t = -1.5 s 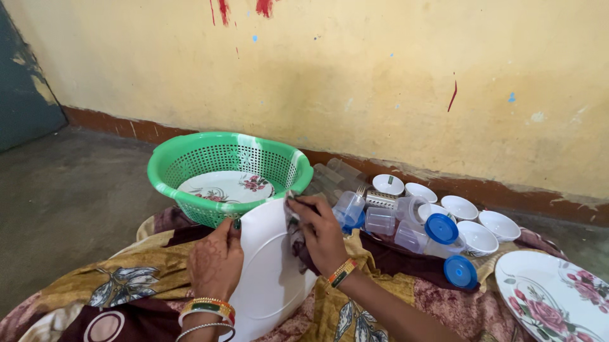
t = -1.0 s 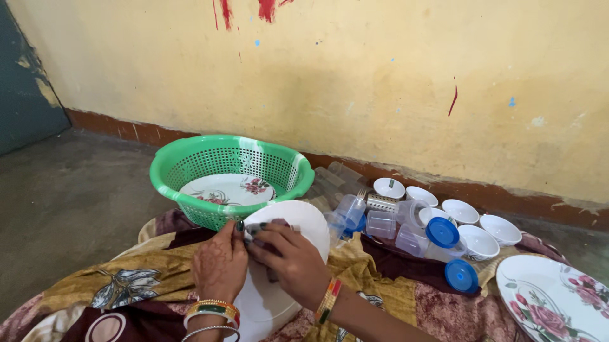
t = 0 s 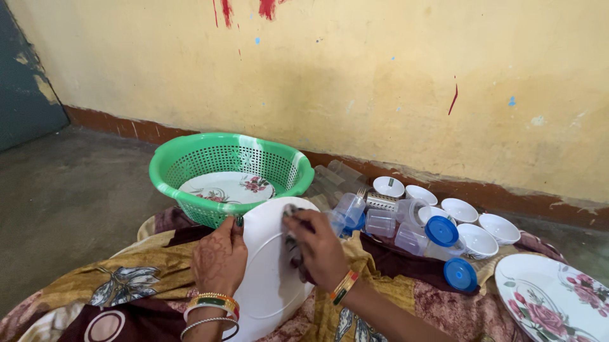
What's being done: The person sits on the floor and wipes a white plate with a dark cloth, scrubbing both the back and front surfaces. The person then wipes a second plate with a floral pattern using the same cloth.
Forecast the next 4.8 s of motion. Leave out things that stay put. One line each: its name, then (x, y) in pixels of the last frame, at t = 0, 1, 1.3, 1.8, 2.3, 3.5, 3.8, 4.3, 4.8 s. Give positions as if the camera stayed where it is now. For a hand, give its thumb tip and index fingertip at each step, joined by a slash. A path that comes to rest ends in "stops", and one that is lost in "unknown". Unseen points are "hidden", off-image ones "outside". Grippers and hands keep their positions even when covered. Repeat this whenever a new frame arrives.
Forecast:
dark cloth: (294, 239) (289, 237) (295, 243) (267, 240) (291, 244) (308, 247) (290, 241) (263, 238) (278, 236)
left hand: (238, 224)/(237, 221) (239, 224)/(238, 222) (237, 225)/(238, 222) (239, 223)/(238, 222) (237, 227)/(238, 223) (230, 239)/(226, 234) (248, 235)/(234, 234) (238, 227)/(236, 229) (237, 228)/(235, 230)
right hand: (299, 236)/(285, 220) (297, 241)/(278, 229) (297, 239)/(283, 225) (278, 261)/(259, 246) (298, 246)/(280, 236) (312, 221)/(307, 196) (292, 216)/(273, 194) (269, 236)/(259, 224) (281, 233)/(267, 221)

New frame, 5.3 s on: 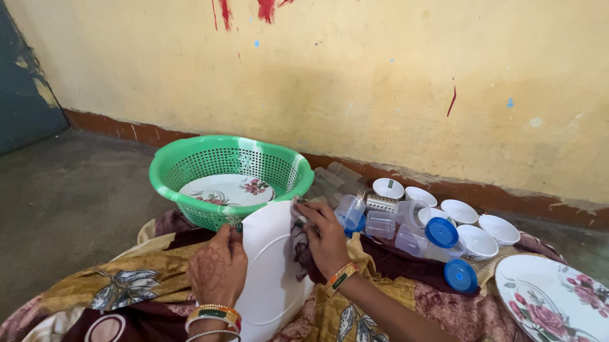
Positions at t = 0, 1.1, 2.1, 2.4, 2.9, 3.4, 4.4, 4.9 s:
dark cloth: (302, 243) (289, 243) (265, 246) (284, 245) (288, 247) (268, 248) (268, 244) (300, 249)
left hand: (237, 232)/(234, 237) (233, 230)/(230, 234) (237, 229)/(232, 230) (235, 230)/(231, 231) (234, 229)/(231, 235) (237, 228)/(234, 231) (246, 235)/(241, 234) (227, 239)/(222, 243)
right hand: (305, 228)/(298, 206) (295, 241)/(278, 225) (277, 267)/(257, 251) (295, 253)/(275, 241) (295, 245)/(279, 229) (280, 265)/(259, 250) (270, 245)/(252, 216) (305, 222)/(296, 200)

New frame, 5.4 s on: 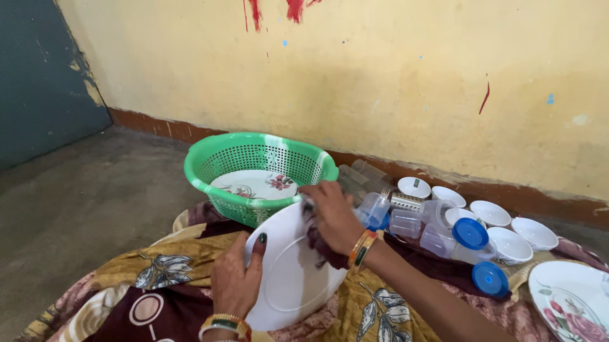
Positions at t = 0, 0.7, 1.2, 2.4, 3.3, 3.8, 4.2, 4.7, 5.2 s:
dark cloth: (319, 237) (291, 230) (302, 235) (300, 235) (281, 237) (303, 240) (288, 245) (288, 241) (313, 248)
left hand: (262, 239)/(253, 247) (259, 224)/(256, 230) (250, 226)/(249, 233) (244, 224)/(244, 231) (249, 223)/(246, 228) (242, 230)/(241, 235) (245, 224)/(245, 230) stops
right hand: (323, 216)/(304, 193) (293, 217)/(279, 205) (308, 221)/(295, 206) (306, 232)/(288, 218) (294, 257)/(270, 238) (310, 240)/(292, 229) (303, 262)/(278, 246) (302, 253)/(277, 244) (321, 249)/(305, 235)

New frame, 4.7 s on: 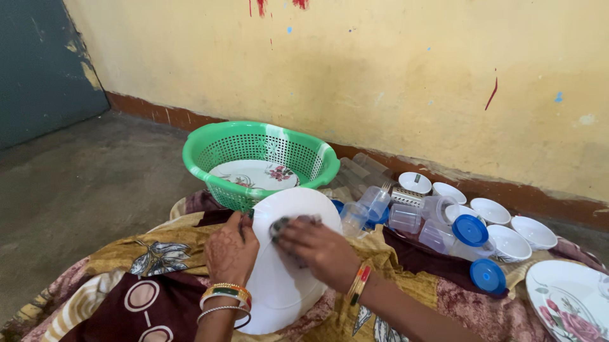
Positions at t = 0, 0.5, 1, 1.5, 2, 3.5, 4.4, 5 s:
dark cloth: (288, 235) (313, 243) (277, 233) (320, 240) (322, 233) (293, 221) (309, 234) (291, 228)
left hand: (248, 219)/(245, 222) (245, 219)/(243, 222) (255, 226)/(251, 222) (249, 225)/(246, 231) (251, 230)/(237, 227) (263, 213)/(255, 214) (253, 221)/(242, 209) (256, 214)/(247, 208)
right hand: (302, 247)/(277, 237) (321, 243)/(306, 229) (287, 247)/(264, 217) (328, 221)/(316, 190) (329, 215)/(306, 190) (301, 243)/(280, 220) (318, 223)/(309, 194) (299, 247)/(275, 227)

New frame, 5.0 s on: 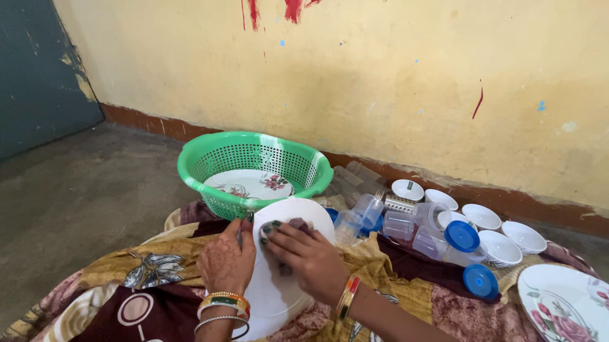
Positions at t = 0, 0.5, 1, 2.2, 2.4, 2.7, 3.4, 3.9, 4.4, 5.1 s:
dark cloth: (284, 238) (306, 246) (279, 235) (275, 242) (277, 235) (288, 239) (297, 243) (282, 241) (316, 251) (283, 231)
left hand: (249, 225)/(240, 219) (245, 228)/(240, 230) (247, 228)/(240, 222) (243, 229)/(237, 226) (241, 229)/(236, 229) (238, 228)/(231, 220) (247, 229)/(241, 227) (254, 235)/(248, 229) (240, 238)/(234, 246) (259, 221)/(255, 225)
right hand: (292, 258)/(268, 239) (317, 240)/(300, 214) (292, 262)/(263, 240) (290, 270)/(260, 254) (288, 261)/(259, 247) (300, 258)/(273, 244) (304, 233)/(289, 213) (287, 231)/(278, 200) (322, 223)/(318, 200) (289, 224)/(279, 197)

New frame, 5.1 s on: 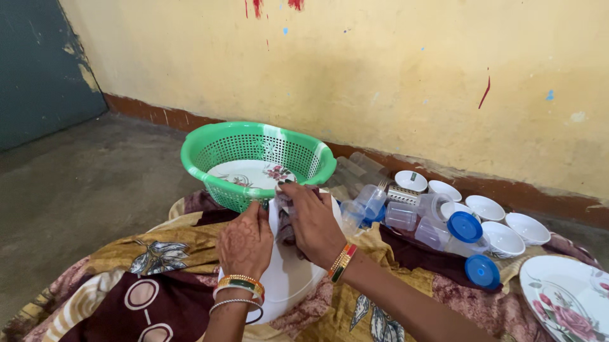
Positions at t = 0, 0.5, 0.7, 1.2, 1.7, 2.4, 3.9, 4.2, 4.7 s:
dark cloth: (286, 219) (277, 233) (279, 230) (289, 206) (289, 212) (302, 212) (296, 220) (306, 220) (310, 222)
left hand: (263, 209)/(259, 213) (257, 215)/(254, 211) (256, 215)/(253, 212) (261, 216)/(258, 214) (260, 217)/(257, 215) (261, 214)/(256, 210) (260, 211)/(252, 214) (261, 216)/(249, 219) (252, 222)/(253, 230)
right hand: (293, 212)/(283, 186) (281, 240)/(277, 211) (282, 248)/(272, 217) (285, 225)/(279, 215) (289, 243)/(274, 216) (300, 231)/(285, 205) (294, 250)/(272, 228) (303, 244)/(286, 215) (311, 219)/(295, 195)

